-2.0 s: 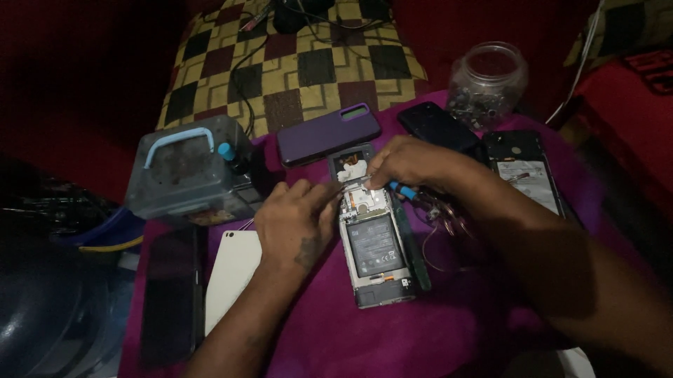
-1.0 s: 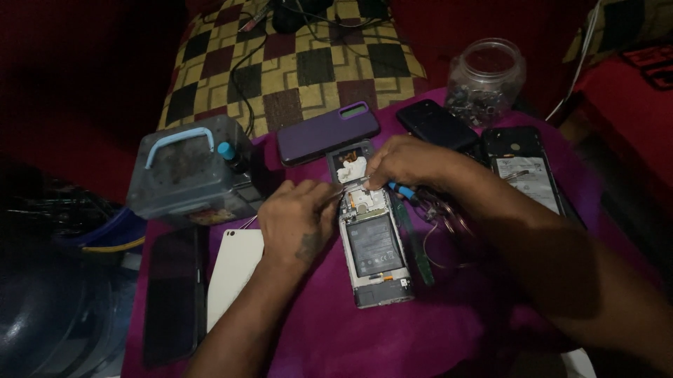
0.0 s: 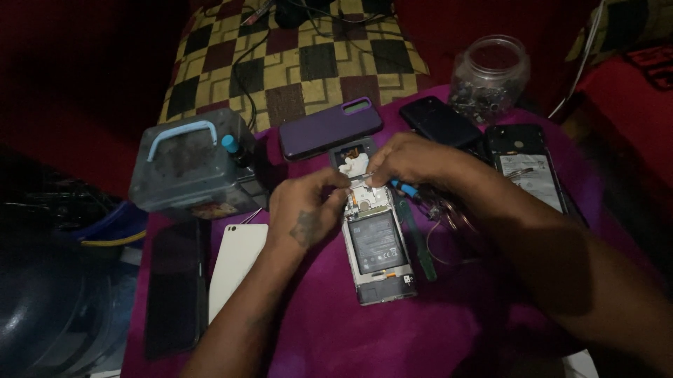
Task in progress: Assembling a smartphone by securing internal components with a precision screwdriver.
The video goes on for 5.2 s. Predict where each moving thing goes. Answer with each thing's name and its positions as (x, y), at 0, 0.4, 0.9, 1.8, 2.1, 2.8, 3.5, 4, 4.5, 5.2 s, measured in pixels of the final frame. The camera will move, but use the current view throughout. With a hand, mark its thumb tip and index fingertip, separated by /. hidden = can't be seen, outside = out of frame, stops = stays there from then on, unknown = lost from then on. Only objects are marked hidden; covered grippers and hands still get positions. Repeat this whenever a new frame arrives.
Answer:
blue precision screwdriver: (401, 186) (401, 186) (401, 186) (401, 186) (401, 186) (401, 186) (401, 186) (392, 164) (417, 125) (389, 152)
left hand: (339, 196)/(347, 186) (333, 195)/(341, 184) (335, 196)/(342, 186) (338, 196)/(343, 188) (337, 195)/(343, 187) (334, 195)/(339, 185) (332, 195)/(337, 191) (335, 197)/(335, 191) stops
right hand: (367, 180)/(372, 180) (370, 183)/(372, 179) (371, 186)/(370, 180) (372, 186)/(366, 180) (371, 187)/(365, 177) (370, 189)/(364, 179) (370, 184)/(368, 179) (380, 168)/(365, 154) (402, 122)/(407, 81) (378, 148)/(375, 116)

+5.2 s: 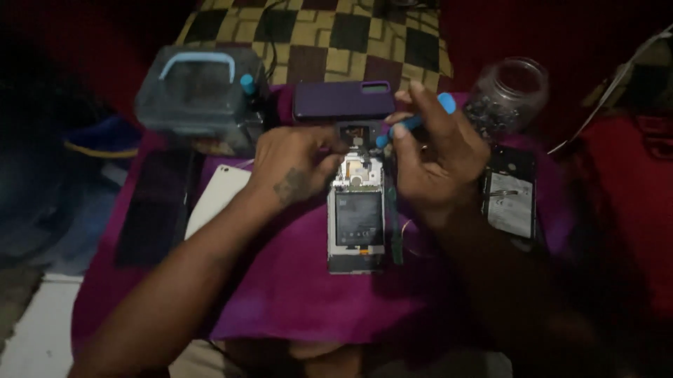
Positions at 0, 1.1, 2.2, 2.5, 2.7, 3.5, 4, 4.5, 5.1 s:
blue precision screwdriver: (414, 122) (422, 124) (489, 79) (431, 128) (409, 181) stops
left hand: (334, 162)/(337, 152) (336, 160)/(346, 149) (349, 153)/(351, 141) (344, 157)/(350, 148) (344, 159)/(349, 148) (345, 157)/(350, 150) (347, 158)/(351, 152) (342, 156)/(344, 153) (354, 168)/(355, 144)
right hand: (402, 119)/(412, 86) (407, 120)/(459, 74) (472, 80)/(478, 39) (409, 128)/(404, 112) (387, 154)/(384, 152) (384, 167)/(381, 162) (384, 167)/(379, 157) stops

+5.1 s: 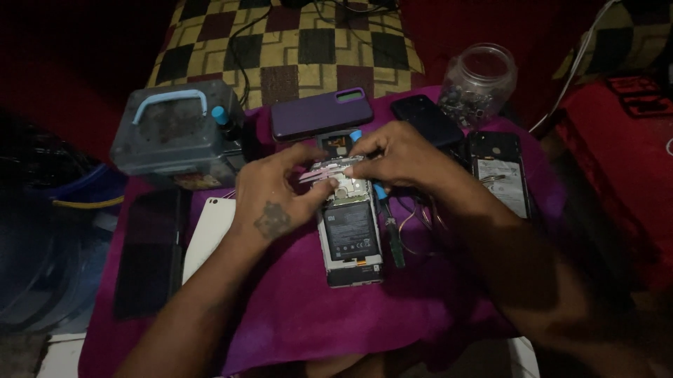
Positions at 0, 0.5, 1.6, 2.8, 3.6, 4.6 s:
left hand: (326, 182)/(321, 158) (323, 185)/(323, 151) (317, 178)/(322, 170) (311, 182)/(316, 169) (318, 179)/(322, 172) (322, 178)/(324, 174)
right hand: (354, 174)/(348, 163) (357, 174)/(348, 165) (358, 173)/(353, 167) (350, 175)/(351, 172) (359, 171)/(355, 166) (361, 178)/(357, 174)

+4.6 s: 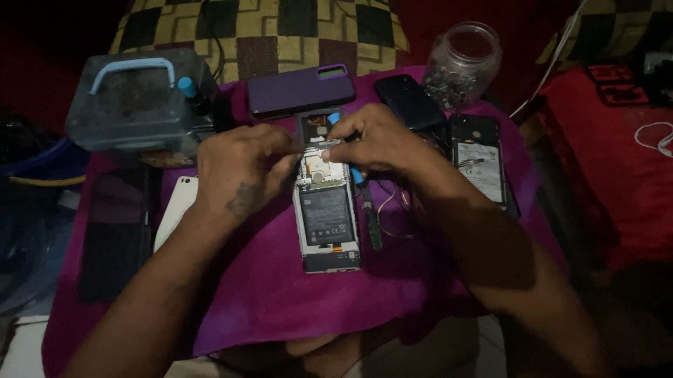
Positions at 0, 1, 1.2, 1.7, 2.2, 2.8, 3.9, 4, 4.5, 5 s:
blue precision screwdriver: (354, 171) (354, 171) (354, 171) (354, 171) (354, 171) (354, 171) (379, 88) (376, 89) (358, 97) (356, 95)
left hand: (291, 155)/(294, 151) (292, 155)/(295, 152) (293, 158)/(294, 154) (293, 158)/(291, 156) (294, 152)/(293, 147) (305, 158)/(301, 118) (290, 157)/(295, 135) (292, 162)/(295, 134) (295, 164)/(297, 151) (300, 168)/(300, 161)
right hand: (334, 157)/(330, 153) (332, 157)/(326, 148) (333, 159)/(328, 149) (332, 157)/(328, 148) (331, 159)/(330, 152) (326, 159)/(322, 148) (389, 73)/(378, 52) (386, 74)/(379, 49) (351, 98)/(393, 42) (348, 100)/(389, 38)

